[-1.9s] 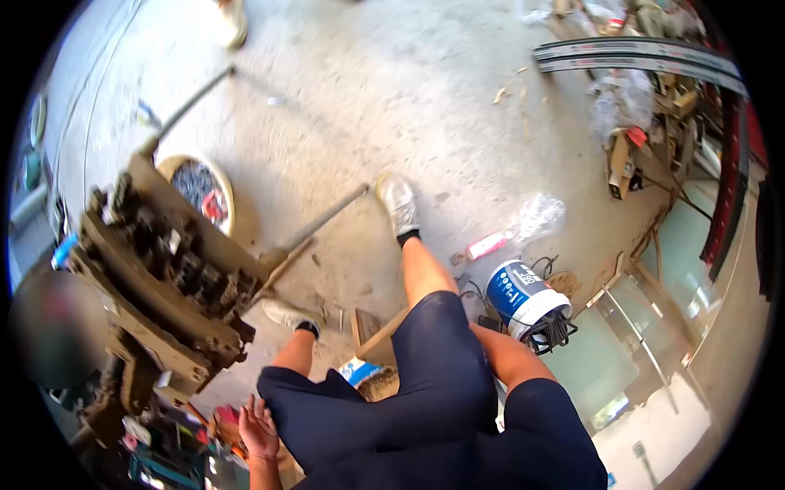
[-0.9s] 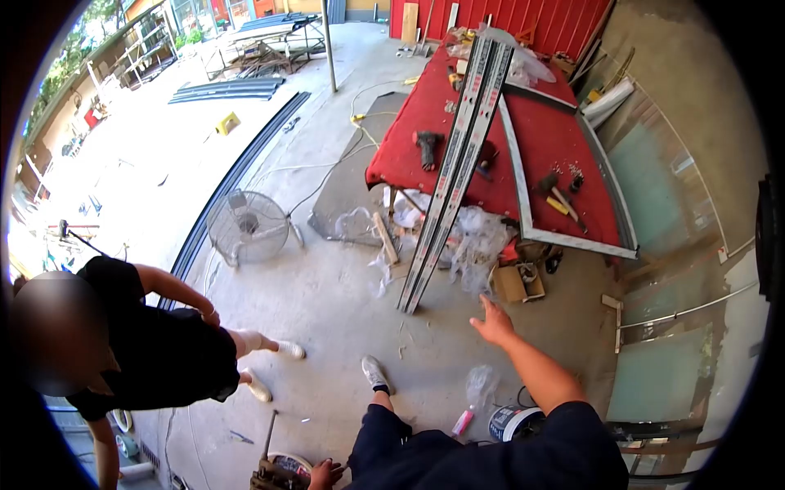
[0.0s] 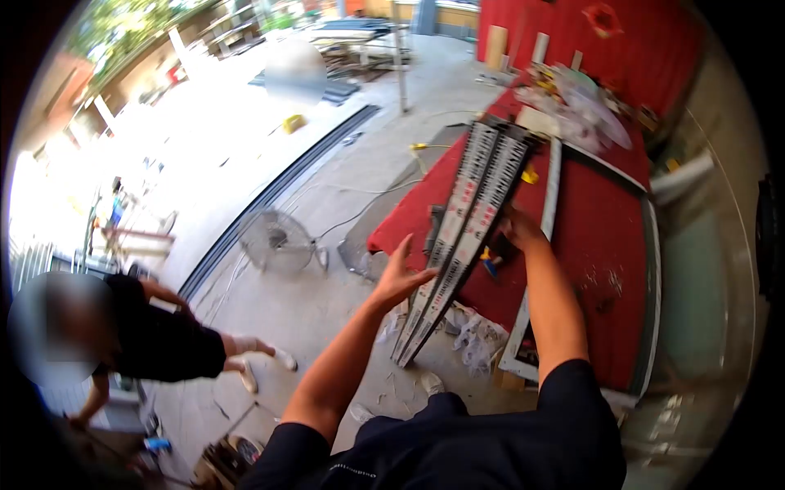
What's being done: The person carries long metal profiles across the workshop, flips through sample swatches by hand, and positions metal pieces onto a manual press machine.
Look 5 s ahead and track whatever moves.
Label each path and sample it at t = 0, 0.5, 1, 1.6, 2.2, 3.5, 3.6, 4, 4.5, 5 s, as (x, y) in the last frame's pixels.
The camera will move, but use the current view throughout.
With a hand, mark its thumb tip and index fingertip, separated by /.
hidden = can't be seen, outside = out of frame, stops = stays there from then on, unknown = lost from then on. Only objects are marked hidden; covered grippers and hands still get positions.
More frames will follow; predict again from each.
pair of long metal profiles with printed film: (464, 230) (349, 349) (258, 469) (223, 481) outside outside outside outside outside (293, 489)
left hand: (440, 275)/(416, 238) (372, 386)/(309, 348) outside/(233, 478) outside outside outside outside outside outside outside
right hand: (512, 199)/(495, 195) (373, 355)/(362, 334) (287, 464)/(262, 444) (206, 448)/(202, 435) (165, 488)/(168, 479) outside outside outside outside outside

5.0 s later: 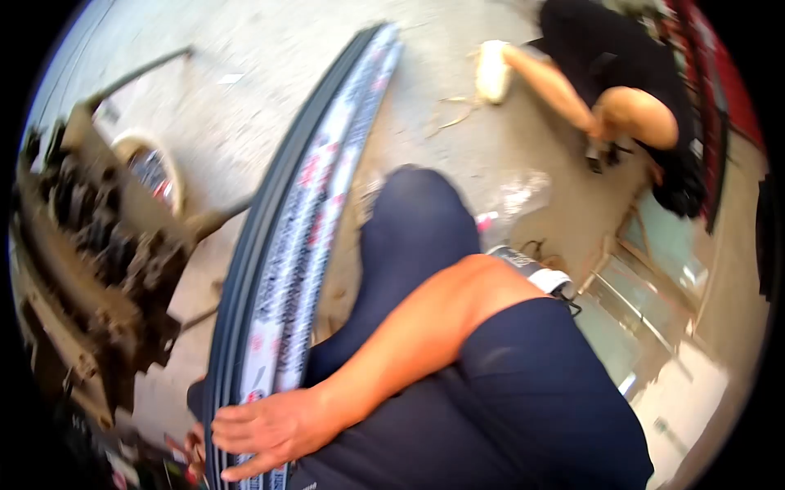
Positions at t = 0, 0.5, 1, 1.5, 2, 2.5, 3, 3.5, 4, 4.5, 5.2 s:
pair of long metal profiles with printed film: (282, 269) (286, 283) (274, 310) (275, 316) (285, 310) (276, 317) (277, 338) (275, 349) (271, 371) (266, 397) (252, 424)
ring of color sample swatches: hidden hidden hidden hidden hidden (709, 234) (709, 234) (709, 234) (709, 234) (709, 234) (574, 40)
left hand: (228, 476)/(196, 441) (243, 409)/(200, 419) (212, 407)/(178, 415) (215, 407)/(188, 409) (209, 409)/(183, 409) (182, 444)/(176, 430) (178, 446)/(181, 433) (174, 443)/(167, 424) (182, 453)/(166, 431) (187, 455)/(174, 441) (195, 466)/(186, 458)
right hand: (264, 458)/(233, 470) (296, 437)/(250, 474) (292, 436)/(248, 474) (298, 435)/(252, 470) (326, 395)/(256, 430) (311, 381)/(239, 402) (313, 383)/(238, 403) (310, 378)/(232, 402) (308, 378)/(232, 405) (316, 392)/(235, 416) (697, 408)/(728, 359)

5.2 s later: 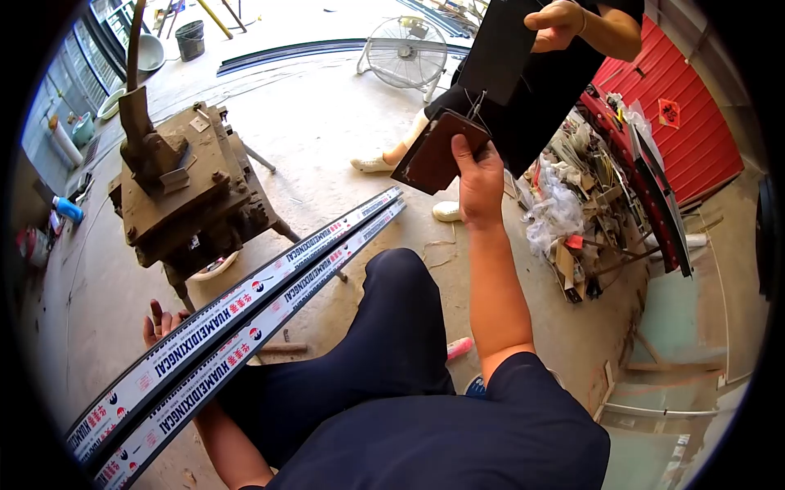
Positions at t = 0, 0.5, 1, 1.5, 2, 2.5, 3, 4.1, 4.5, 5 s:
pair of long metal profiles with printed film: (233, 325) (231, 321) (243, 308) (245, 311) (245, 312) (241, 314) (246, 312) (238, 318) (252, 313) (253, 307)
ring of color sample swatches: (448, 145) (488, 217) (501, 287) (498, 283) (479, 284) (471, 288) (466, 292) (468, 298) (482, 297) (511, 313)
left hand: (149, 320)/(157, 300) (155, 321)/(162, 308) (206, 327)/(192, 311) (215, 330)/(199, 313) (216, 328)/(200, 312) (212, 335)/(197, 319) (219, 330)/(202, 312) (207, 336)/(193, 315) (219, 335)/(205, 314) (212, 341)/(200, 317)
right hand: (457, 137)/(456, 127) (509, 203)/(488, 200) (522, 253)/(486, 257) (497, 269)/(477, 270) (474, 283)/(468, 291) (460, 291)/(463, 295) (457, 296)/(463, 297) (469, 293)/(476, 303) (484, 277)/(478, 296) (513, 267)/(495, 260)

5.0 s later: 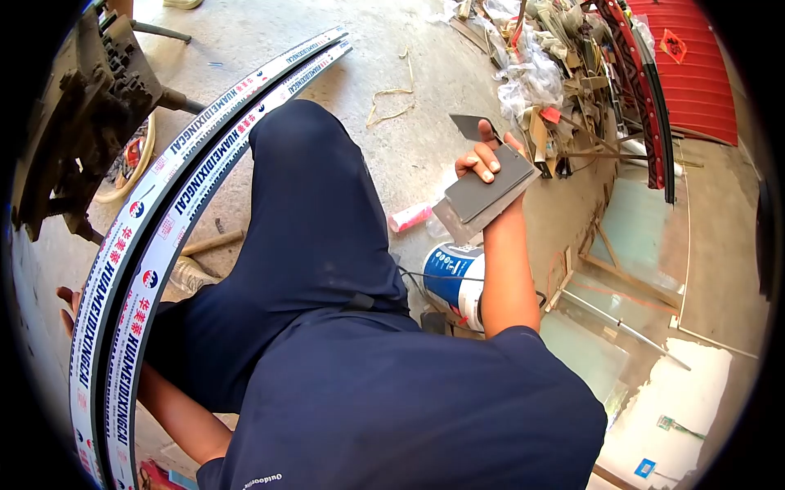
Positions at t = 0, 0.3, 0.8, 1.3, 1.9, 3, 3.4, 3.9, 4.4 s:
ring of color sample swatches: (485, 186) (484, 188) (479, 187) (456, 167) (438, 166) (422, 179) (418, 195) (406, 252) (431, 240)
left hand: (115, 304)/(94, 281) (112, 306)/(92, 279) (112, 303)/(91, 277) (113, 302)/(91, 279) (109, 304)/(90, 280) (101, 304)/(87, 280) (82, 313)/(84, 292) (71, 315)/(63, 295) unknown
right hand: (507, 137)/(484, 124) (508, 139)/(482, 125) (503, 138)/(481, 122) (498, 145)/(458, 144) (464, 149)/(460, 147) (453, 152)/(436, 157) (444, 168)/(431, 173) (405, 237)/(411, 238) (437, 227)/(442, 231)

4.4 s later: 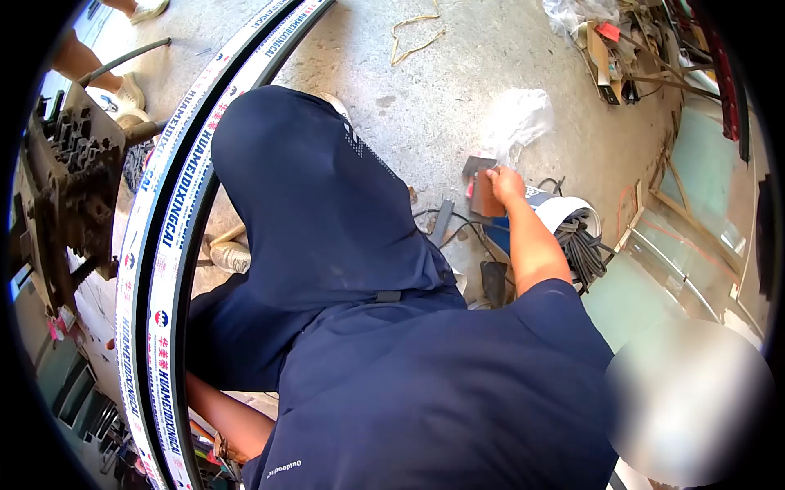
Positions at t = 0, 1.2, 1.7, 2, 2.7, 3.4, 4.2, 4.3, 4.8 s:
ring of color sample swatches: (483, 187) (427, 155) stops
right hand: (490, 171)/(496, 175) (431, 185)/(455, 175) (426, 179)/(455, 171) (416, 179)/(447, 171) (458, 117)/(469, 113) (427, 182)/(448, 166) (434, 173)/(448, 166) (441, 169)/(446, 169) (445, 173)/(444, 177)

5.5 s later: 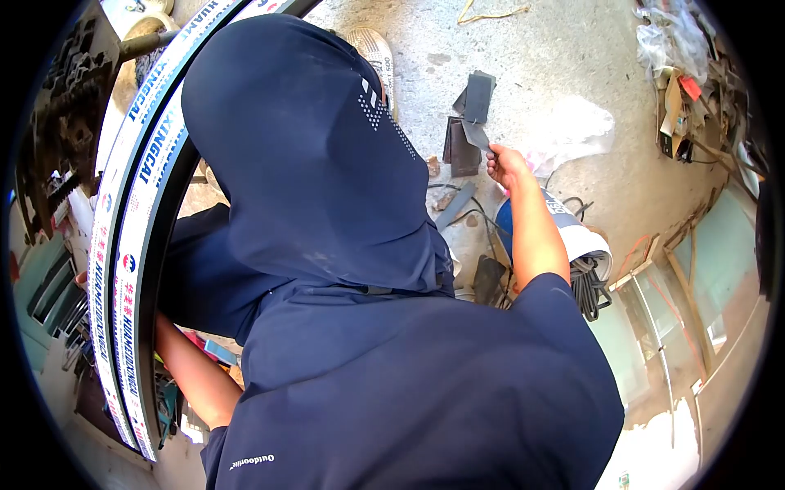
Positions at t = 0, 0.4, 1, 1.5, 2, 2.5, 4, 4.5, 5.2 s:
right hand: (491, 143)/(491, 150) (505, 122)/(501, 128) (451, 159)/(484, 155) (457, 160)/(490, 155) (492, 148)/(486, 153) (490, 134)/(483, 134) (439, 151)/(473, 154) (452, 144)/(481, 140) (450, 139)/(476, 147)

